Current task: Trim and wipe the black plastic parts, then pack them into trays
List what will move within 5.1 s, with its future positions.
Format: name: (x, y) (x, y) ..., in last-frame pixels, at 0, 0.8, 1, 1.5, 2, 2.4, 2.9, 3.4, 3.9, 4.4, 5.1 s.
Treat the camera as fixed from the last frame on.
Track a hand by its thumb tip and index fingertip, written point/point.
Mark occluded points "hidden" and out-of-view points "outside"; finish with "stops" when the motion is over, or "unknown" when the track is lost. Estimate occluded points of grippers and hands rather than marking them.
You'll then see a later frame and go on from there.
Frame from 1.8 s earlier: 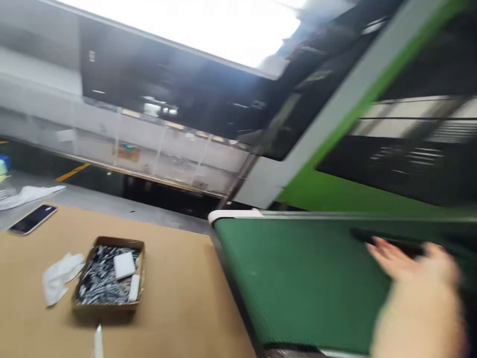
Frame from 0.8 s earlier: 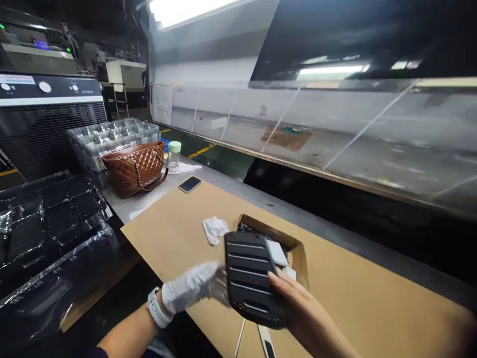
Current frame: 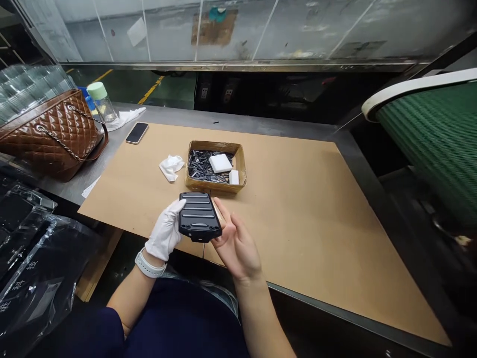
black ribbed plastic cover: (200, 217) (201, 217) (202, 218) (202, 219) (204, 222) (204, 222) (173, 220) (179, 215) (180, 213) (170, 213) (149, 207)
left hand: (185, 199)/(191, 195) (181, 205)/(196, 201) (181, 205)/(195, 199) (185, 205)/(188, 195) (195, 221)/(194, 212) (192, 224)/(193, 219) (162, 211)/(183, 213) (173, 211)/(195, 212) (185, 223)/(193, 216) (166, 212)/(185, 206) (142, 202)/(154, 195)
right hand: (227, 210)/(214, 197) (231, 215)/(220, 200) (229, 215)/(220, 200) (228, 216)/(219, 201) (220, 228)/(207, 224) (220, 230)/(206, 222) (187, 247)/(175, 240) (180, 244)/(202, 203) (182, 228)/(197, 201) (187, 224)/(187, 209) (211, 226)/(193, 211)

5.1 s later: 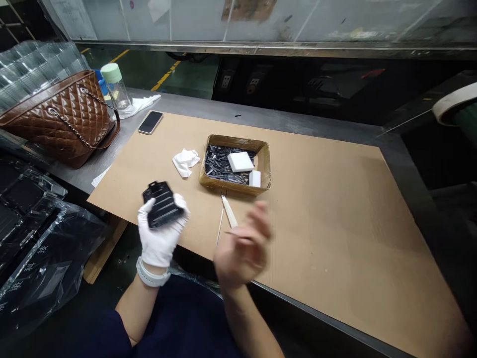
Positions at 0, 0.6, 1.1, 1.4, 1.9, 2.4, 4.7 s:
black ribbed plastic cover: (162, 205) (173, 213) (186, 222) (187, 225) (186, 226) (192, 229) hidden
white-handled trimming knife: (231, 216) (232, 210) (195, 212) (195, 214) (195, 218) (196, 216) (246, 232)
white wiping cloth: (186, 161) (186, 161) (186, 161) (186, 161) (186, 161) (186, 161) (148, 180)
left hand: (155, 199)/(169, 192) (151, 194)/(177, 186) (168, 210)/(194, 202) (172, 212)/(195, 202) (177, 210)/(195, 201) (183, 216)/(193, 204) unknown
right hand: (239, 237)/(217, 216) (228, 215)/(226, 206) (195, 220)/(190, 197) (196, 223)/(190, 199) (196, 226)/(188, 204) (198, 222)/(188, 197) (145, 200)/(136, 189)

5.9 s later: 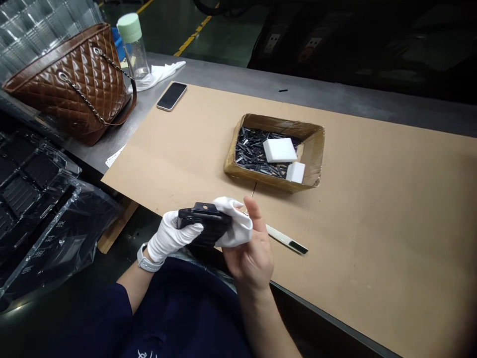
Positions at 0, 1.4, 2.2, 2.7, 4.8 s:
black ribbed plastic cover: (204, 224) (220, 261) (219, 220) (217, 220) hidden
white wiping cloth: (236, 221) (237, 301) (252, 235) (250, 227) hidden
left hand: (207, 225)/(209, 214) (242, 259)/(231, 252) (232, 227)/(211, 227) (233, 228)/(223, 227) unknown
right hand: (243, 220)/(247, 200) (216, 302)/(238, 327) (248, 227)/(234, 222) (244, 210)/(241, 222) (191, 188)/(190, 194)

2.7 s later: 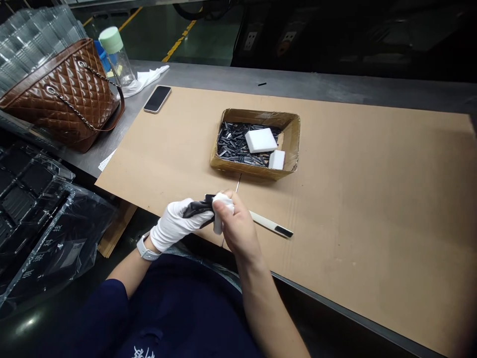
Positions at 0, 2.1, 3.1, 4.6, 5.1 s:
black ribbed plastic cover: (200, 209) hidden (191, 197) (193, 188) (197, 189)
white wiping cloth: (221, 209) hidden (194, 140) stops
large white sponge block: (260, 140) (260, 140) (258, 135) (211, 178) (208, 177)
right hand: (217, 195)/(220, 208) (176, 182)/(177, 189) (237, 128)/(254, 124) (210, 173)/(200, 168) (201, 187)/(193, 172)

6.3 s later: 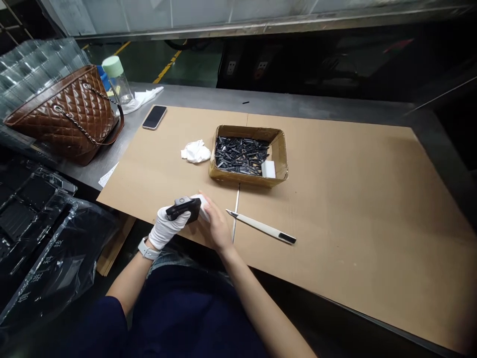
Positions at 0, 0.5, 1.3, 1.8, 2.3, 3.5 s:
black ribbed plastic cover: (184, 210) (193, 217) (182, 217) (188, 208) (179, 204) (214, 210)
large white sponge block: (201, 206) (228, 212) (208, 210) (215, 205) (233, 184) (267, 151)
left hand: (191, 209)/(190, 203) (202, 220)/(203, 213) (196, 214)/(190, 224) (196, 211)/(196, 215) (172, 189)/(179, 186) (218, 207)/(215, 195)
right hand: (205, 200)/(197, 190) (225, 223)/(222, 209) (207, 210)/(200, 200) (205, 212)/(200, 200) (227, 192)/(224, 178) unknown

